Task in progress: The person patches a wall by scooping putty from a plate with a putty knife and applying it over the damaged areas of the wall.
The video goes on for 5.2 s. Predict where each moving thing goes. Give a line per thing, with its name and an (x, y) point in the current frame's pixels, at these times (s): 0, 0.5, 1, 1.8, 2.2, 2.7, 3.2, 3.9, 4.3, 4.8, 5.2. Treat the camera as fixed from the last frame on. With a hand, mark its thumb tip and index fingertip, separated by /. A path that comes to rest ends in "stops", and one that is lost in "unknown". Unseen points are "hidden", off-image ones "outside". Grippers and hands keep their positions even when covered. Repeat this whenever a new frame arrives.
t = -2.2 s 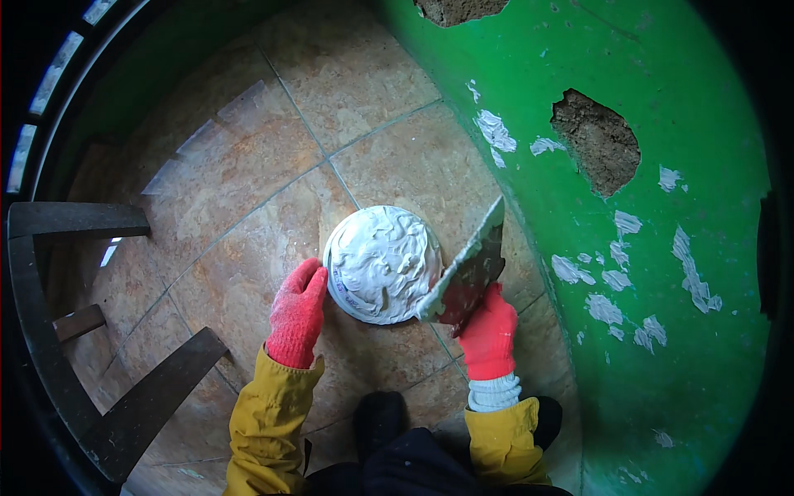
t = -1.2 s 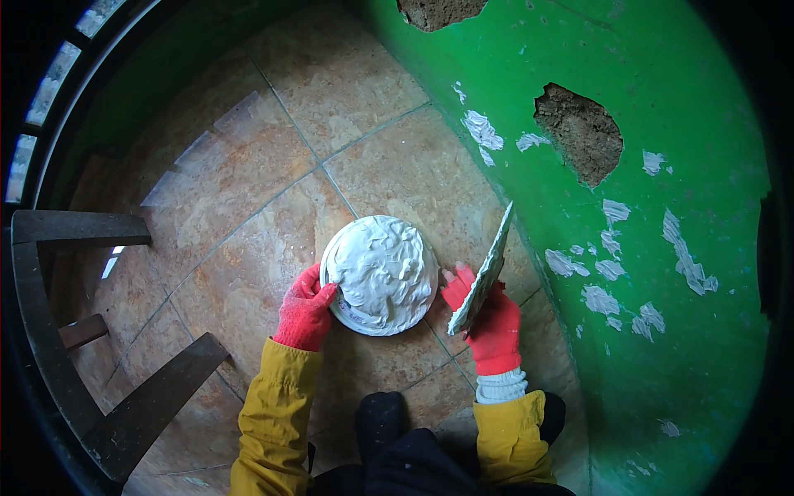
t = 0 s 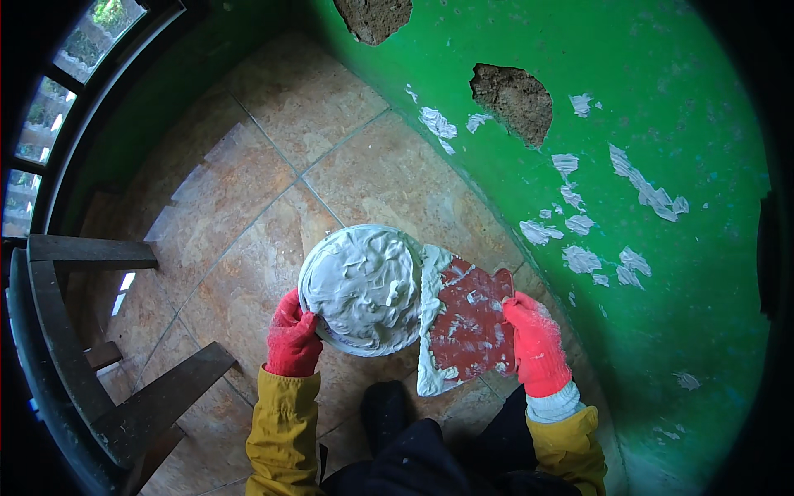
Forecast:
round white plate of putty: (362, 290) (372, 306) (376, 316) (354, 308) (347, 308) (352, 309) (350, 313) (354, 321) (354, 321) (358, 320) (361, 319)
wide red putty knife: (463, 320) (470, 322) (466, 318) (464, 193) (462, 176) (488, 175) (462, 210) (468, 155) (478, 165) (477, 161) (451, 144)
left hand: (310, 313)/(308, 286) (320, 319)/(318, 291) (328, 318)/(331, 289) (300, 318)/(300, 296) (291, 318)/(292, 296) (294, 319)/(297, 298) (291, 324)/(296, 302) (294, 332)/(301, 310) (296, 331)/(302, 309) unknown
right hand: (510, 304)/(505, 293) (516, 307)/(513, 294) (515, 306)/(505, 289) (485, 210)/(473, 210) (477, 194)/(467, 191) (501, 194)/(472, 192) (510, 200)/(501, 196) (486, 141)/(492, 141) (499, 154)/(505, 151) (492, 157)/(499, 152) (496, 154)/(494, 142)

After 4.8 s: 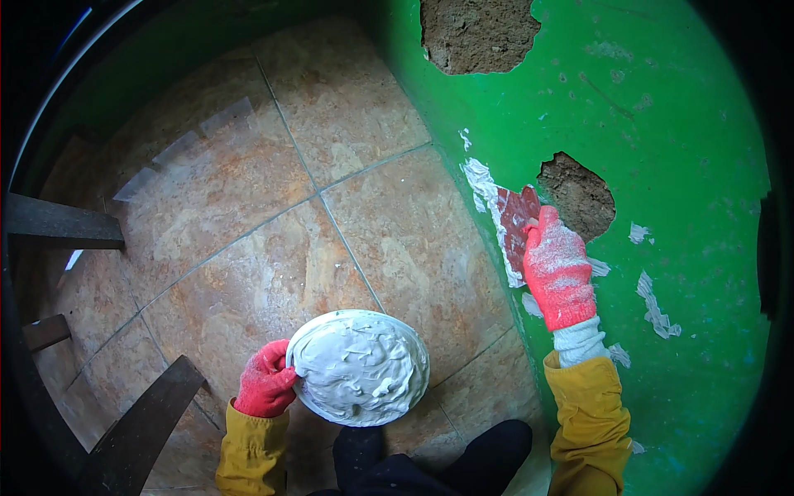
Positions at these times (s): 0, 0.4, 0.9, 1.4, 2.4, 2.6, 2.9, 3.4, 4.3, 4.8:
round white plate of putty: (357, 368) (360, 367) (367, 382) (362, 384) (355, 380) (354, 380) (352, 377) (352, 378) (348, 380) (344, 381)
wide red putty knife: (517, 227) (525, 217) (510, 182) (506, 153) (511, 156) (498, 155) (514, 169) (522, 176) (485, 250) (487, 225)
right hand: (534, 228)/(541, 224) (569, 242)/(568, 229) (544, 247)/(520, 221) (524, 219)/(518, 205) (523, 220)/(512, 209) (513, 209)/(508, 208) (522, 226)/(517, 224) (529, 237)/(527, 232) (510, 274)/(523, 272) (496, 234)/(508, 228)

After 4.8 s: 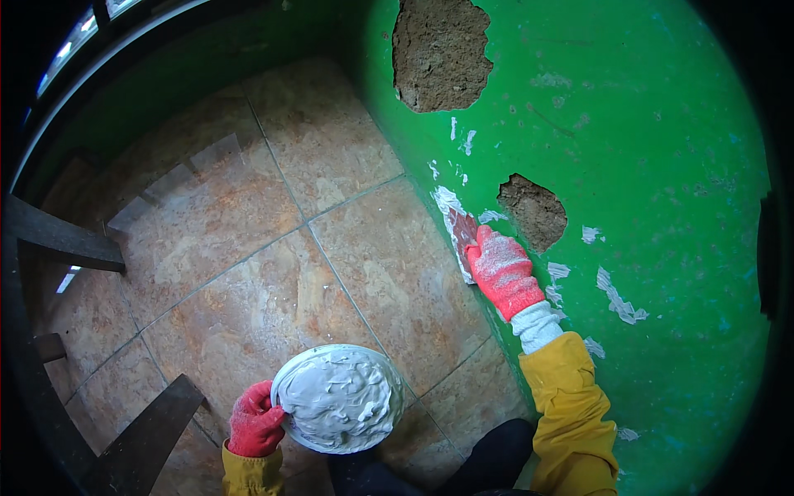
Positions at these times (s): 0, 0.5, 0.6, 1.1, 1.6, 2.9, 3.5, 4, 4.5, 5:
round white plate of putty: (337, 399) (341, 397) (341, 397) (339, 398) (341, 399) (343, 396) (342, 398) (342, 395) (348, 400) (435, 479)
wide red putty knife: (464, 241) (474, 252) (466, 243) (479, 245) (469, 248) (488, 261) (487, 251) (466, 235) (509, 287) outside
left hand: (281, 409)/(280, 385) (286, 406)/(286, 384) (287, 405)/(286, 384) (285, 407)/(283, 385) (286, 408)/(286, 385) (291, 406)/(289, 384) (290, 408)/(289, 386) (291, 406)/(290, 383) (301, 405)/(301, 382) (422, 475)/(428, 449)
right hand: (473, 247)/(485, 241) (489, 261)/(501, 255) (478, 251)/(490, 245) (485, 268)/(499, 261) (483, 252)/(493, 246) (506, 261)/(517, 259) (500, 259)/(510, 255) (477, 242)/(489, 236) (521, 322)/(536, 324) outside

